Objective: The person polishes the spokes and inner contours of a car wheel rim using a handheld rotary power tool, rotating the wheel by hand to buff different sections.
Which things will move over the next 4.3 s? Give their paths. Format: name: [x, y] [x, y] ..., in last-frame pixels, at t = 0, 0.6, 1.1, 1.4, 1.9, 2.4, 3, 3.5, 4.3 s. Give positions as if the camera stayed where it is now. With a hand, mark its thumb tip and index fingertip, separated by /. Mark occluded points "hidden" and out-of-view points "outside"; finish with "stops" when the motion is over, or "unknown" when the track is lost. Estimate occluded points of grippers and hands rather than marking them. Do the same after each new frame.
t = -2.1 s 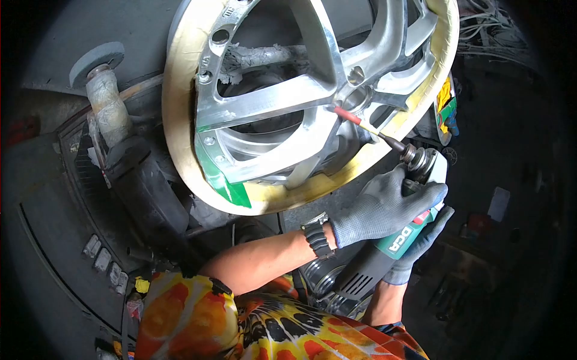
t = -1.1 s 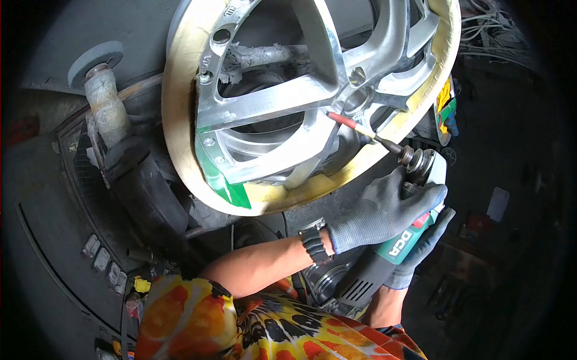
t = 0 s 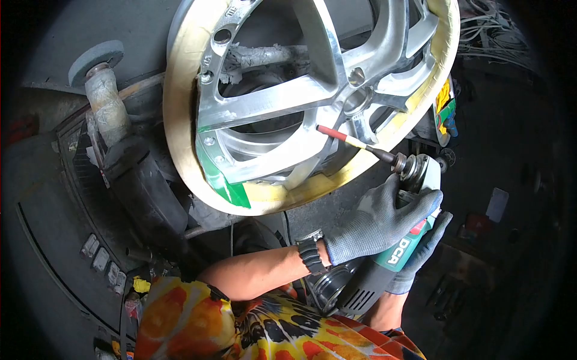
green DCA rotary grinder with red tip: [404, 231] [405, 230] [407, 224] [406, 226] [407, 219] [402, 236] [395, 245] [402, 233] [394, 241]
left hand: [416, 214]/[433, 195] [415, 213]/[434, 188] [420, 206]/[437, 184] [419, 210]/[438, 188] [418, 201]/[433, 177] [410, 218]/[431, 201] [408, 232]/[425, 214] [415, 217]/[434, 199] [405, 222]/[417, 198]

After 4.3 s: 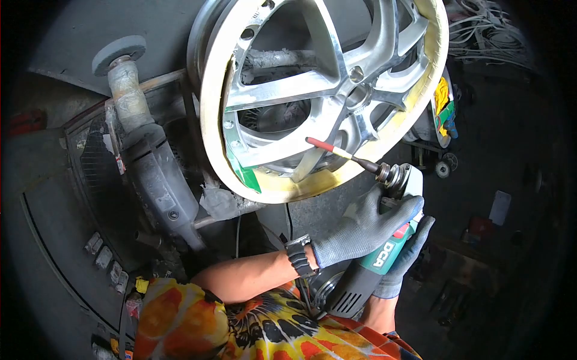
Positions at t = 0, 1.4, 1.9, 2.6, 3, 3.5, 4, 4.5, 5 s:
green DCA rotary grinder with red tip: [390, 236] [394, 230] [397, 219] [400, 211] [385, 237] [382, 236] [375, 235] [346, 261] [308, 281]
left hand: [400, 215]/[412, 193] [405, 215]/[422, 196] [419, 209]/[424, 188] [421, 184]/[418, 177] [403, 218]/[407, 198] [395, 220]/[413, 202] [404, 208]/[406, 198] [358, 245]/[380, 231] [327, 268]/[348, 259]
right hand: [430, 219]/[407, 195] [437, 217]/[415, 189] [438, 210]/[417, 185] [441, 202]/[420, 177] [428, 227]/[404, 201] [423, 233]/[406, 206] [420, 226]/[400, 203] [392, 261]/[377, 234] [358, 290]/[350, 257]

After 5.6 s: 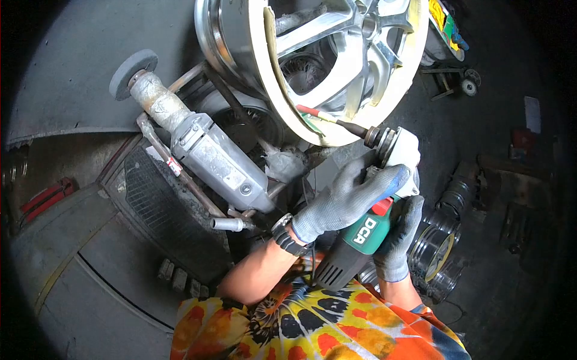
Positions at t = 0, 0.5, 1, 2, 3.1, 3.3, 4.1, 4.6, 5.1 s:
green DCA rotary grinder with red tip: [375, 210] [397, 194] [423, 160] [421, 169] [439, 125] [435, 120] [423, 165] [439, 118] [435, 151]
left hand: [396, 178]/[400, 160] [415, 167]/[424, 143] [440, 129]/[433, 121] [440, 139]/[432, 124] [457, 89]/[449, 94] [451, 80]/[447, 88] [435, 131]/[425, 119] [452, 79]/[444, 89] [446, 121]/[437, 111]
right hand: [413, 195]/[402, 164] [436, 180]/[419, 150] [457, 149]/[436, 133] [459, 154]/[433, 138] [467, 119]/[448, 104] [465, 110]/[445, 96] [455, 144]/[433, 128] [468, 105]/[445, 94] [465, 135]/[443, 120]

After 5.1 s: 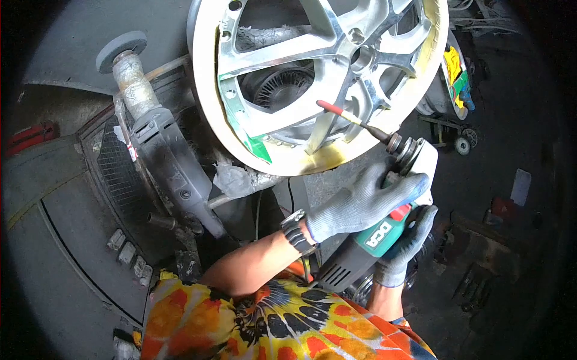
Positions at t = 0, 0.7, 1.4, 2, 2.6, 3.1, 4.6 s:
green DCA rotary grinder with red tip: [389, 216] [409, 187] [374, 226] [361, 230] [411, 179] [412, 197] [426, 184]
left hand: [414, 190]/[411, 172] [440, 158]/[433, 151] [403, 196]/[404, 181] [389, 204]/[386, 180] [438, 146]/[432, 140] [437, 167]/[429, 153] [443, 166]/[443, 142]
right hand: [432, 210]/[415, 184] [451, 183]/[431, 162] [421, 225]/[405, 196] [403, 217]/[389, 183] [450, 175]/[432, 155] [451, 196]/[435, 172] [463, 170]/[442, 147]

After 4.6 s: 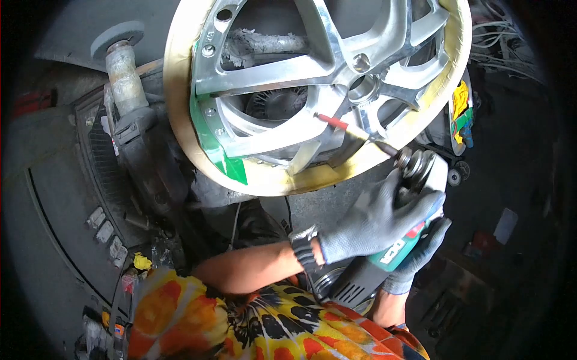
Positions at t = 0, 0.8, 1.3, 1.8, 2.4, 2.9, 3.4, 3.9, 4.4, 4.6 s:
green DCA rotary grinder with red tip: [402, 232] [407, 228] [414, 213] [402, 226] [395, 225] [413, 202] [395, 261] [321, 343] [303, 348] [352, 333]
left hand: [423, 220]/[431, 195] [421, 209]/[437, 186] [426, 193]/[444, 171] [411, 210]/[428, 188] [417, 197]/[404, 175] [425, 182]/[433, 168] [397, 280]/[403, 233] [312, 327]/[331, 323] [278, 335]/[287, 317] [254, 296]/[240, 278]
right hand: [445, 223]/[429, 195] [448, 223]/[427, 193] [450, 206]/[435, 181] [440, 211]/[416, 185] [432, 202]/[413, 180] [446, 192]/[431, 167] [361, 263]/[378, 239] outside/[350, 337] outside [324, 337]/[353, 325]

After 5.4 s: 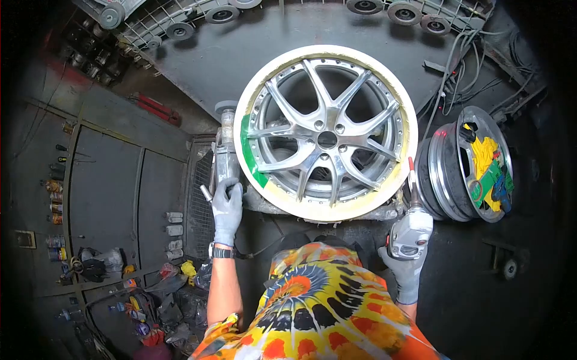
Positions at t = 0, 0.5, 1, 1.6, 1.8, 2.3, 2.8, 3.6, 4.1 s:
green DCA rotary grinder with red tip: [408, 238] [417, 243] [408, 243] [377, 232] [365, 216] [361, 219] [364, 222] [367, 226] [419, 233]
silver wheel rim with masking tape: [326, 135] [326, 135] [327, 135] [334, 140] [346, 148] [353, 150] [349, 149] [345, 145] [336, 138]
left hand: [239, 185]/[237, 180] [234, 127]/[226, 120] [257, 91]/[250, 84] [251, 120]/[247, 107] [255, 173]/[254, 156] [268, 184]/[268, 175] [266, 179]/[267, 170] [256, 141]/[258, 124] [266, 143]/[270, 115]
right hand: [377, 251]/[405, 224] [390, 254]/[413, 230] [375, 241]/[404, 228] [353, 224]/[382, 218] [343, 210]/[372, 200] [336, 215]/[369, 203] unknown

